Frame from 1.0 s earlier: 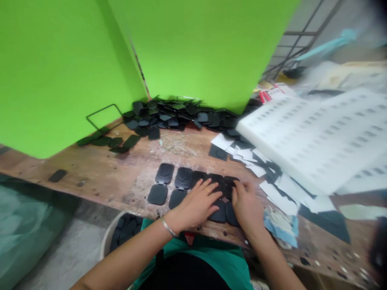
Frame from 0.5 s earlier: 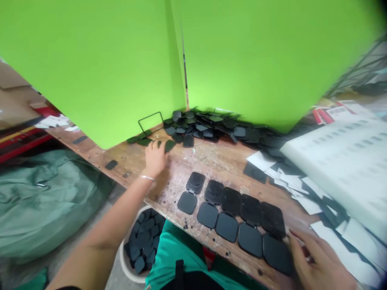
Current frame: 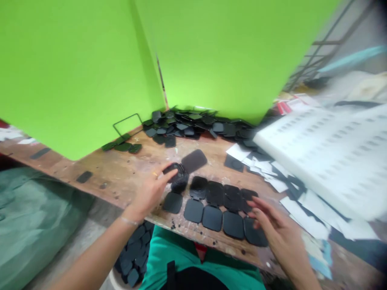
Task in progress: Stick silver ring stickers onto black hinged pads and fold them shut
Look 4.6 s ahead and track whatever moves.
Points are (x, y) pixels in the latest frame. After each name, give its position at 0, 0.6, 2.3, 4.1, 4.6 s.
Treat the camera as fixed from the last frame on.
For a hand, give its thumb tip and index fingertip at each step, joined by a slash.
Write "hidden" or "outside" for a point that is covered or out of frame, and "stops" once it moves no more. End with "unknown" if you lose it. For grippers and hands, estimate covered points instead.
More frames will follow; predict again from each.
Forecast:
black hinged pad: (184, 167) (262, 244) (276, 256) hidden (168, 185)
blue and white rag: (318, 255) (318, 255) hidden (341, 255) (355, 269)
left hand: (165, 179)/(177, 171) (254, 243)/(249, 225) (281, 272)/(278, 237) unknown
right hand: (255, 210)/(252, 199) (268, 213)/(257, 218) (265, 198)/(254, 198) (333, 254)/(333, 246) outside

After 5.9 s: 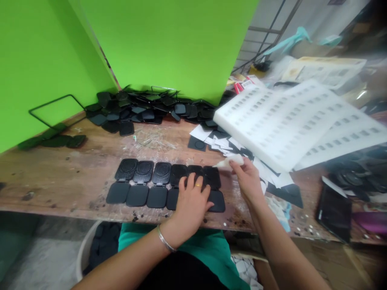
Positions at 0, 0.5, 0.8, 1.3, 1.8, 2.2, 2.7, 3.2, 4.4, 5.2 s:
small white glue bottle: (231, 162) (226, 158) (225, 159) (227, 158) (225, 168) (219, 157) (234, 168) (212, 158) (202, 156) (196, 158)
left hand: (211, 202)/(209, 187) (212, 203)/(209, 187) (212, 203)/(209, 187) (213, 203)/(209, 186) (212, 203)/(209, 186) (213, 203)/(209, 186) (214, 204)/(210, 186) (194, 200)/(192, 186) (198, 203)/(192, 185) (178, 199)/(176, 185)
right hand: (231, 160)/(232, 160) (223, 158)/(226, 159) (223, 158)/(225, 159) (224, 159)/(227, 160) (223, 169)/(224, 170) (216, 159)/(219, 159) (232, 166)/(234, 168) (210, 156)/(214, 158) (199, 158)/(203, 160) (194, 155)/(198, 156)

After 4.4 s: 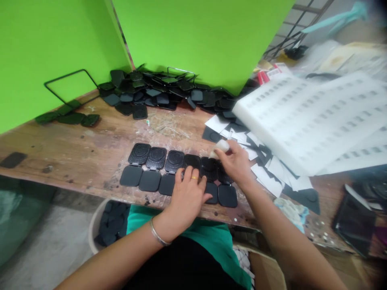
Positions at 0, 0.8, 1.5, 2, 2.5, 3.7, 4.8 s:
small white glue bottle: (220, 147) (213, 149) (209, 153) (196, 146) (206, 155) (179, 152) (175, 143)
left hand: (210, 195)/(205, 176) (190, 188)/(189, 174) (191, 190)/(188, 174) (191, 190)/(189, 174) (191, 190)/(187, 174) (175, 187)/(172, 174) (158, 183)/(155, 170)
right hand: (217, 149)/(220, 152) (212, 145)/(215, 147) (205, 153)/(208, 155) (194, 147)/(197, 148) (203, 155)/(206, 157) (175, 153)/(179, 154) (172, 140)/(177, 142)

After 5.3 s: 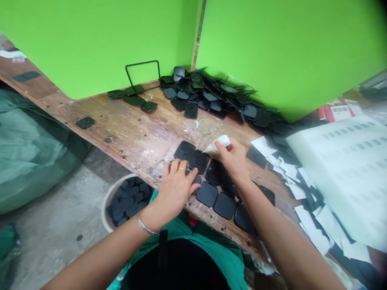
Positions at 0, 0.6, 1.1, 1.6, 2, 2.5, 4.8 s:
small white glue bottle: (218, 144) (206, 147) (221, 150) (209, 136) (201, 136) (193, 141) outside
left hand: (198, 183)/(197, 170) (198, 184)/(196, 170) (199, 185)/(196, 171) (183, 172)/(182, 160) (183, 173)/(182, 161) (183, 173)/(182, 161) (238, 192)/(242, 184)
right hand: (217, 142)/(219, 146) (204, 148)/(206, 150) (218, 150)/(221, 152) (206, 134)/(208, 137) (200, 134)/(203, 136) (190, 142)/(193, 144) outside

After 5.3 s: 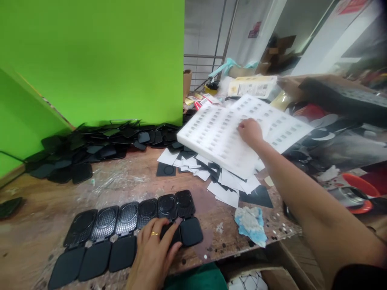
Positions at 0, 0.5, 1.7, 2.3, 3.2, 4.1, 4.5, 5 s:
silver ring sticker: hidden hidden hidden hidden (214, 144) (180, 189) (168, 206) (168, 206)
left hand: (172, 236)/(178, 224) (188, 241)/(188, 220) (192, 238)/(187, 221) (191, 237)/(188, 220) (169, 237)/(168, 220) (170, 238)/(169, 221) (162, 231)/(167, 218) (161, 233)/(166, 218)
right hand: (242, 127)/(239, 128) (242, 128)/(242, 127) (187, 193)/(188, 192) (194, 185)/(189, 187) (220, 142)/(219, 143) unknown

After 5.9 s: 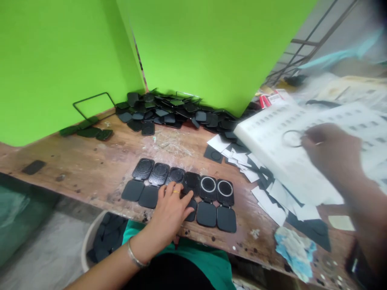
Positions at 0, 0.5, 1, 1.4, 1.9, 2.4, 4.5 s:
silver ring sticker: (293, 139) (192, 179) stops
silver ring sticker: hidden hidden hidden hidden hidden (329, 140) (175, 173)
left hand: (189, 206)/(192, 193) (190, 206)/(192, 193) (190, 205)/(192, 192) (185, 196)/(190, 190) (187, 195)/(190, 189) (168, 197)/(172, 189) (166, 194)/(170, 186)
right hand: (304, 141)/(301, 136) (196, 174)/(194, 174) (204, 172)/(196, 172) (321, 150)/(314, 152) (354, 154)/(348, 154) (336, 146)/(335, 133) (366, 149)/(363, 151)

